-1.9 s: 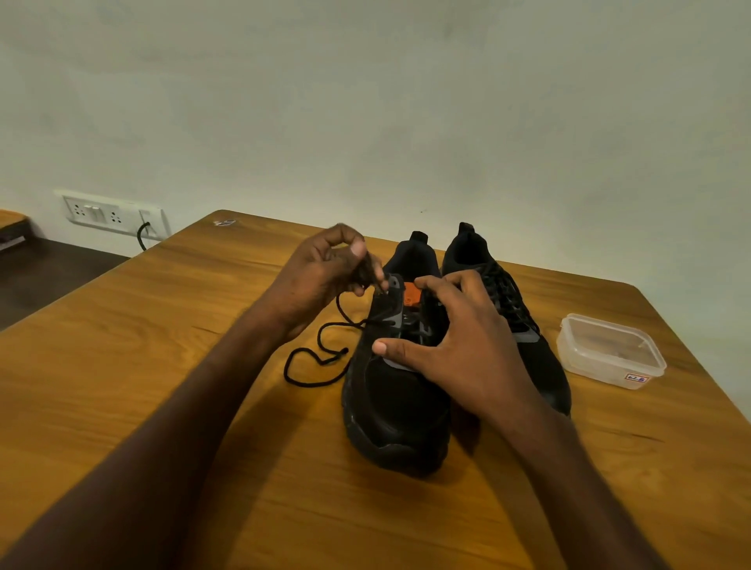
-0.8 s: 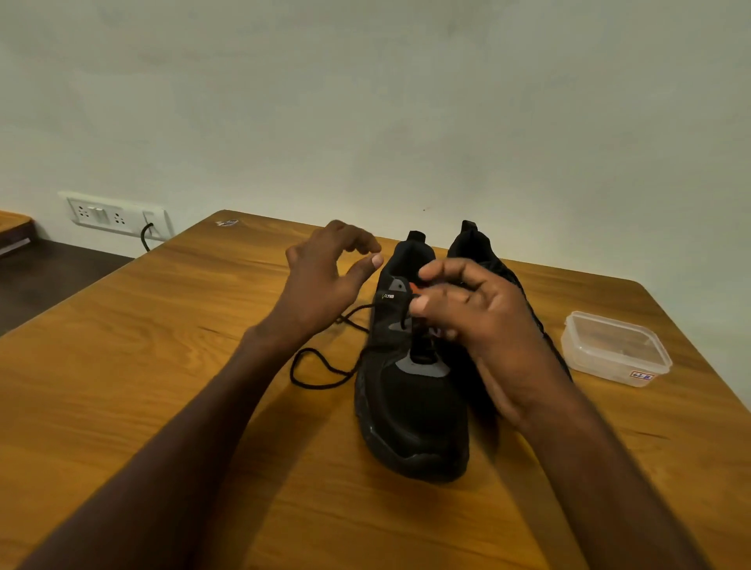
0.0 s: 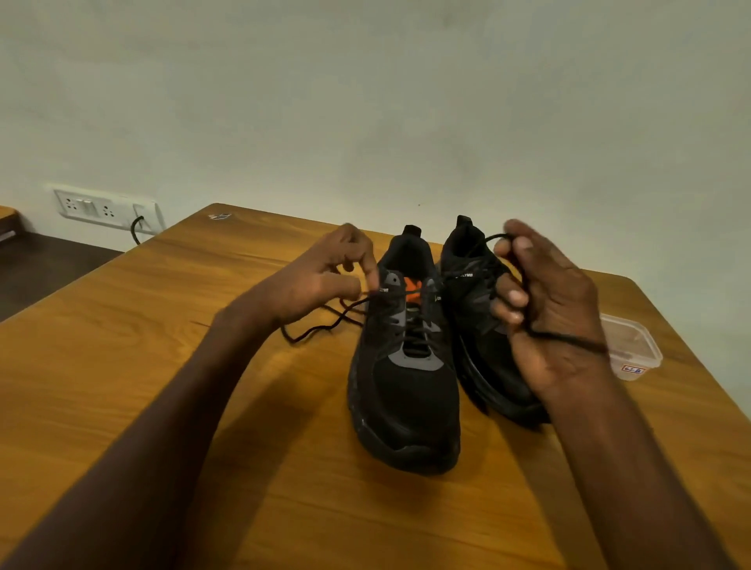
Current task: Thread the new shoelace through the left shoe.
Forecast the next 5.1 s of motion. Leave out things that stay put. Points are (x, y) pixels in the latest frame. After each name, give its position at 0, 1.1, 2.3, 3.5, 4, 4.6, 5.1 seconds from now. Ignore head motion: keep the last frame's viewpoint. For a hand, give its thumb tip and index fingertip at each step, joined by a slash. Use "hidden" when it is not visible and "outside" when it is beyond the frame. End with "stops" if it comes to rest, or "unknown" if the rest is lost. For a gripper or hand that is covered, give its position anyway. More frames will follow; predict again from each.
black shoelace: (413, 294) (407, 310) (409, 320) (415, 320) (414, 317) (434, 305) (449, 294)
left hand: (364, 294)/(372, 289) (415, 290)/(417, 297) (418, 300)/(425, 299) (422, 306)/(429, 309) (415, 301)/(419, 306) (394, 269)/(408, 278) (388, 269)/(406, 275)
right hand: (512, 250)/(501, 233) (435, 282)/(429, 275) (449, 301)/(440, 280) (450, 299)/(439, 278) (438, 298)/(433, 279) (504, 263)/(501, 242) (549, 253)/(575, 227)

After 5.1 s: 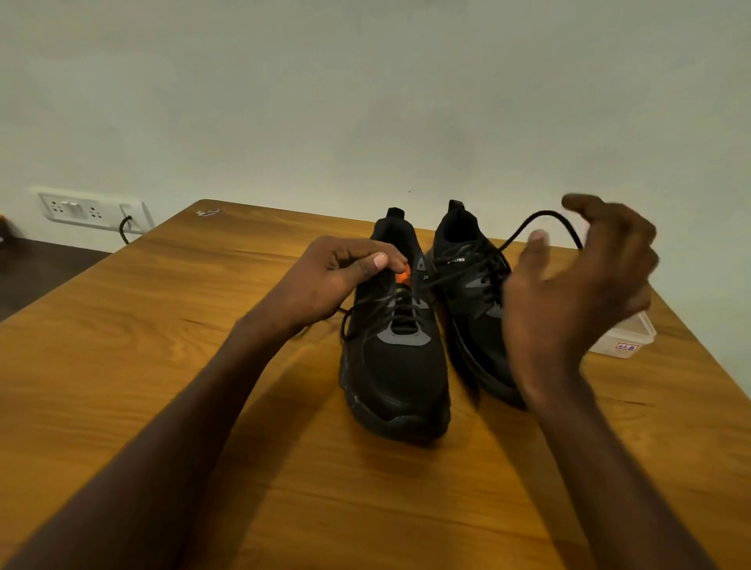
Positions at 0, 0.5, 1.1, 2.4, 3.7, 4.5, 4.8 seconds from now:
black shoe with orange tongue tag: (397, 334) (396, 333) (396, 334) (399, 337) (399, 337) (404, 351) (410, 355)
black shoelace: (440, 279) (450, 271) (437, 280) (407, 257) (405, 287) (407, 292) (411, 300)
left hand: (378, 257)/(397, 262) (385, 267)/(399, 265) (377, 287)/(401, 264) (411, 259)/(413, 223) (397, 256)/(396, 260) (386, 282)/(397, 268) (387, 281)/(392, 270)
right hand: (539, 232)/(564, 205) (558, 230)/(563, 214) (480, 250)/(487, 242) (452, 245)/(421, 215) (421, 271)/(410, 256) (418, 278)/(415, 266) (417, 281)/(410, 263)

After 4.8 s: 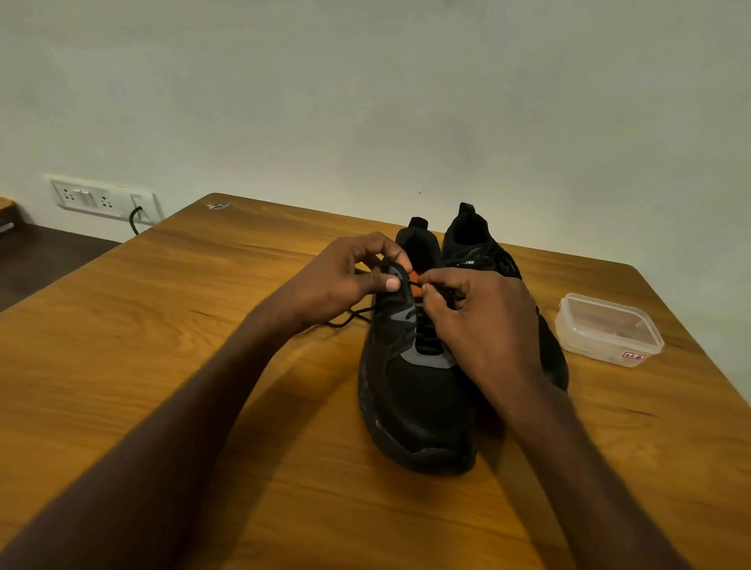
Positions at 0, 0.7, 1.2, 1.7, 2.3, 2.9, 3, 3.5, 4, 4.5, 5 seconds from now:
black shoe with orange tongue tag: (417, 355) (419, 357) (417, 358) (413, 359) (413, 356) (414, 355) (413, 355) (413, 356) (406, 354) (399, 352) (406, 351)
black shoelace: (420, 300) (419, 306) (418, 309) (409, 292) (380, 259) (365, 258) (362, 270) (358, 309) (350, 309) (371, 283) (368, 284)
left hand: (396, 280)/(402, 269) (391, 279)/(398, 272) (394, 293)/(395, 281) (399, 271)/(396, 268) (368, 218)/(367, 225) (333, 190)/(332, 206) (362, 223)/(359, 230) (389, 281)/(388, 269) (371, 255)/(364, 259) (374, 265)/(358, 273) (364, 286)/(356, 285)
right hand: (427, 281)/(420, 263) (418, 288)/(408, 285) (422, 288)/(414, 284) (420, 283)/(420, 267) (398, 305)/(421, 262) (399, 302)/(426, 259) (398, 301)/(425, 262) (398, 301)/(427, 263) (400, 303)/(423, 264) (379, 315)/(381, 296) (399, 308)/(395, 285)

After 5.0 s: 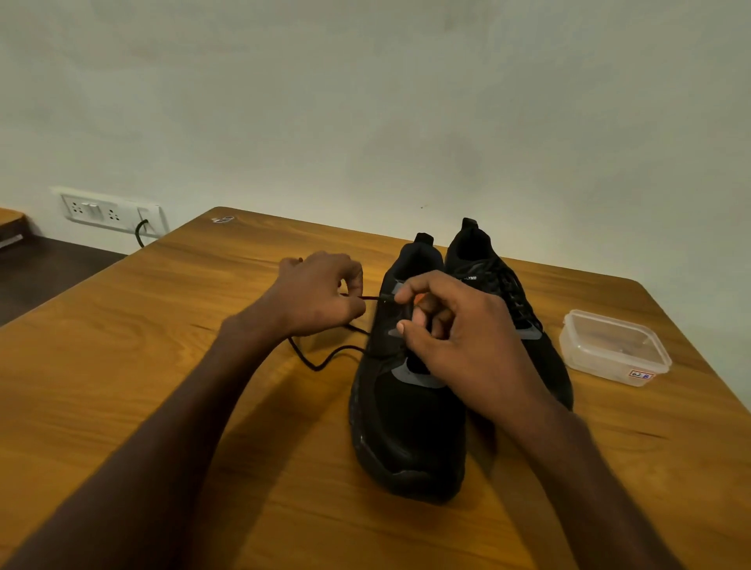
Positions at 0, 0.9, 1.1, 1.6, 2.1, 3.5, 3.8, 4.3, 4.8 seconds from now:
black shoe with orange tongue tag: (407, 374) (411, 380) (411, 380) (411, 380) (411, 380) (411, 380) (396, 373) (400, 371) (392, 377)
black shoelace: (370, 301) (431, 309) (411, 290) (436, 256) (416, 309) (404, 322) (404, 324) (402, 320) (399, 331)
left hand: (365, 302)/(358, 301) (386, 232)/(406, 260) (390, 248)/(397, 264) (377, 240)/(384, 260) (423, 285)/(437, 263) (416, 287)/(416, 289) (414, 288)/(418, 286) (402, 297)/(400, 299) (403, 307)/(408, 313)
right hand: (401, 325)/(397, 303) (503, 267)/(507, 223) (454, 299)/(436, 264) (525, 250)/(508, 227) (430, 289)/(425, 296) (446, 284)/(442, 264) (441, 318)/(417, 269) (440, 312)/(426, 282) (445, 302)/(429, 279)

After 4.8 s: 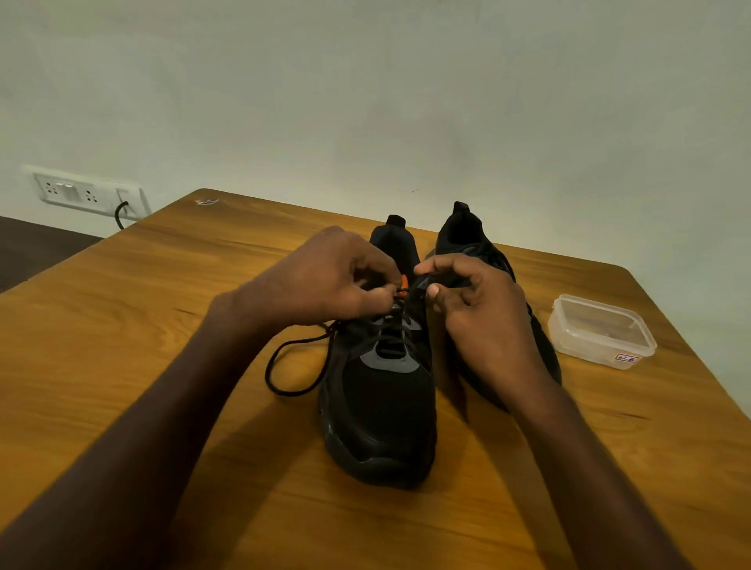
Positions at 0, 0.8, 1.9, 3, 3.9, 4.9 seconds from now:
black shoe with orange tongue tag: (381, 358) (383, 358) (393, 348) (394, 350) stops
black shoelace: (390, 315) (394, 310) (404, 304) (409, 296) (401, 315) (390, 241)
left hand: (393, 291)/(399, 296) (401, 287)/(405, 289) (409, 270)/(408, 282) (381, 268)/(393, 271) (385, 286)/(384, 259) (369, 208)/(375, 262)
right hand: (436, 286)/(421, 262) (428, 286)/(417, 262) (435, 276)/(430, 272) (443, 277)/(437, 268) (428, 285)/(434, 277) (430, 273)/(399, 231)

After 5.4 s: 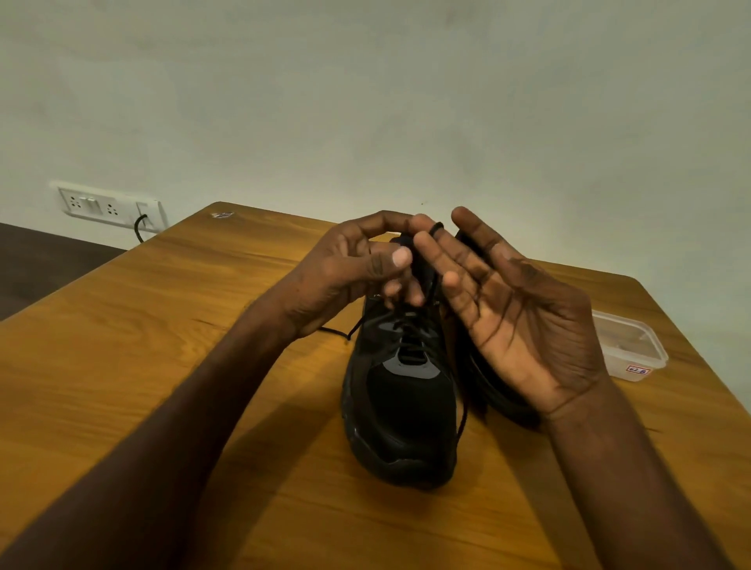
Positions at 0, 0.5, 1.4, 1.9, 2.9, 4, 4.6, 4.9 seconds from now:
black shoe with orange tongue tag: (402, 364) (402, 364) (403, 363) (403, 367) (407, 383) stops
black shoelace: (429, 253) (422, 261) (443, 295) (441, 301) (423, 317) (417, 324) stops
left hand: (403, 257)/(425, 234) (396, 252)/(397, 251) (396, 272)/(404, 272) (401, 285)/(405, 283) (395, 293)/(411, 286) (392, 300)/(400, 288) stops
right hand: (488, 252)/(448, 217) (430, 269)/(432, 238) (468, 248)/(440, 265) (444, 265)/(450, 262) (446, 277)/(438, 268) (424, 291)/(415, 293) (419, 295)/(413, 294) (424, 284)/(410, 293)

